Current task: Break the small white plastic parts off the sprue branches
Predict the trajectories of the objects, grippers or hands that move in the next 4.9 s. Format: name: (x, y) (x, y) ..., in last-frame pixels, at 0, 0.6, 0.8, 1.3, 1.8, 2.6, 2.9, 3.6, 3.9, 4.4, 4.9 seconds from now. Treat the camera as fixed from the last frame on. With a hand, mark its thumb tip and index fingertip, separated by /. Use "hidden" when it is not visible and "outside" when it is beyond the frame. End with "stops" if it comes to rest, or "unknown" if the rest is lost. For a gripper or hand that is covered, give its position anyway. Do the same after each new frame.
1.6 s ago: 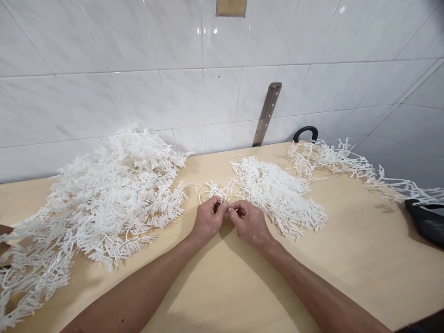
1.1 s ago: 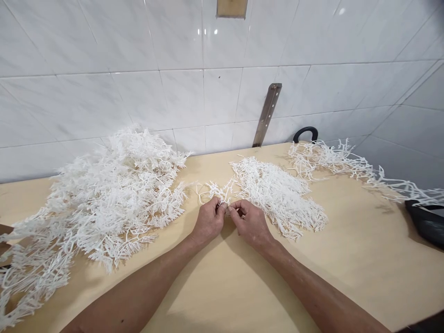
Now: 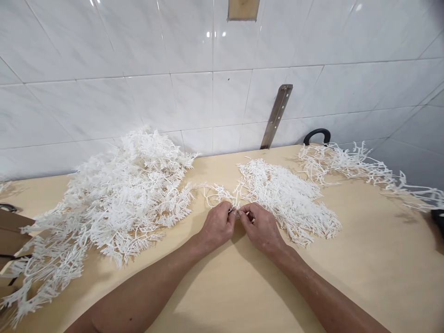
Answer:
left hand: (234, 212)/(229, 219) (238, 207)/(228, 215) (235, 206)/(228, 217) (232, 208)/(227, 216) (233, 202)/(226, 213) (235, 205)/(230, 215) (235, 205)/(231, 215) (232, 208)/(228, 215) (233, 208)/(229, 216) (233, 202)/(229, 211) (235, 206)/(231, 215)

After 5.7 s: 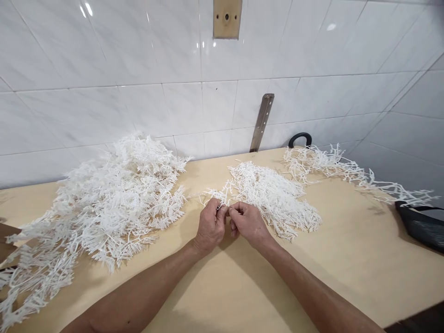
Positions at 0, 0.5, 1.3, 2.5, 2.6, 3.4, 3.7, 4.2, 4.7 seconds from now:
white plastic sprue branch: (219, 197) (217, 186) (219, 183) hidden hidden hidden hidden hidden hidden
white plastic sprue branch with leafy clusters: hidden hidden hidden hidden hidden hidden hidden (168, 205) (165, 189)
left hand: (226, 207)/(221, 216) (225, 210)/(229, 213) (220, 213)/(226, 212) (223, 211)/(228, 215) (222, 211)/(227, 215) (222, 211)/(227, 216) (215, 206)/(220, 211) (172, 206)/(174, 199) (168, 183)/(163, 184)
right hand: (232, 212)/(231, 216) (239, 201)/(235, 202) (226, 193)/(224, 200) (262, 175)/(258, 173) (249, 182)/(246, 180) (274, 178)/(273, 176) (250, 184)/(246, 181) (211, 223)/(202, 219) (210, 221)/(205, 213)

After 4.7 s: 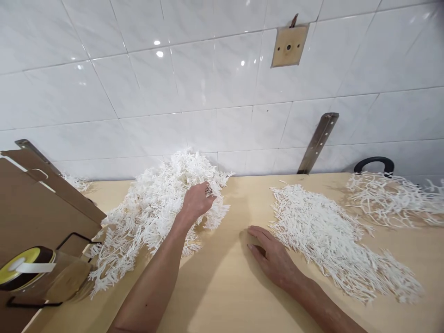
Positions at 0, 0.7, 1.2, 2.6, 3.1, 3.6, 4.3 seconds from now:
white plastic sprue branch with leafy clusters: (210, 202) (227, 213) (269, 252) hidden (367, 219) (396, 223) (356, 221)
left hand: (213, 196)/(209, 196) (220, 199)/(214, 200) (209, 206)/(215, 203) (234, 228)/(237, 233) (280, 312)/(274, 267) (298, 254)/(296, 241) (288, 280)/(271, 245)
right hand: (252, 244)/(246, 234) (238, 211)/(240, 215) (271, 208)/(274, 211) unknown

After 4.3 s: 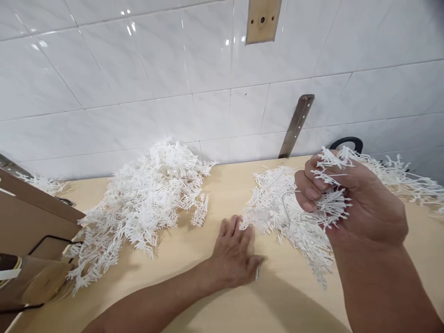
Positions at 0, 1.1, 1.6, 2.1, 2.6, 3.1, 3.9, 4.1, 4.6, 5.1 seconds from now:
white plastic sprue branch with leafy clusters: (305, 200) (225, 204) (232, 211) (225, 202) (222, 198) (225, 195) (222, 188) stops
small white plastic sprig: hidden hidden hidden (234, 226) (234, 227) (237, 221) (235, 219) stops
right hand: (323, 173)/(322, 171) (240, 170)/(239, 170) (242, 186)/(245, 179) (242, 218)/(238, 217) (246, 218)/(242, 223) (246, 227)/(242, 231) (252, 207)/(250, 204) (248, 209)/(245, 208) (244, 213)/(244, 206) (244, 211)/(244, 219)

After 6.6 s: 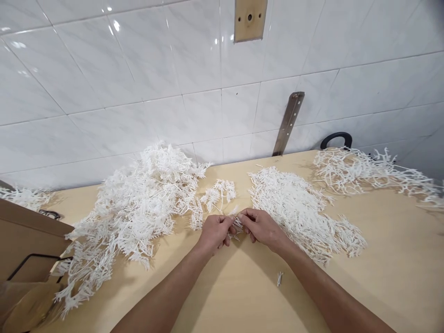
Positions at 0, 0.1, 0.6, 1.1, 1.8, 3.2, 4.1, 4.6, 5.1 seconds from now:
small white plastic sprig: (237, 223) (237, 223) (236, 222) (237, 224) (240, 218) (238, 207) stops
left hand: (235, 215)/(234, 232) (236, 217)/(235, 234) (236, 216)/(234, 226) (240, 220)/(234, 226) (241, 211)/(234, 220) (240, 205)/(235, 216) stops
right hand: (239, 215)/(241, 225) (239, 215)/(241, 225) (240, 217)/(240, 223) (242, 217)/(240, 224) (246, 211)/(246, 221) (245, 211)/(243, 213) (245, 211)/(245, 218) (246, 213)/(244, 215) (247, 212)/(245, 210)

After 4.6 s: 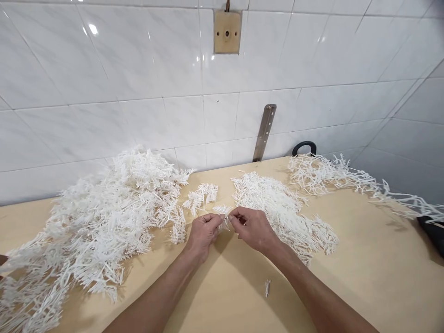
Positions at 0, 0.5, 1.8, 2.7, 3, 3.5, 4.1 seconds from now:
right hand: (231, 219)/(229, 223) (232, 218)/(230, 217) (245, 212)/(243, 215) (228, 217)/(228, 221) stops

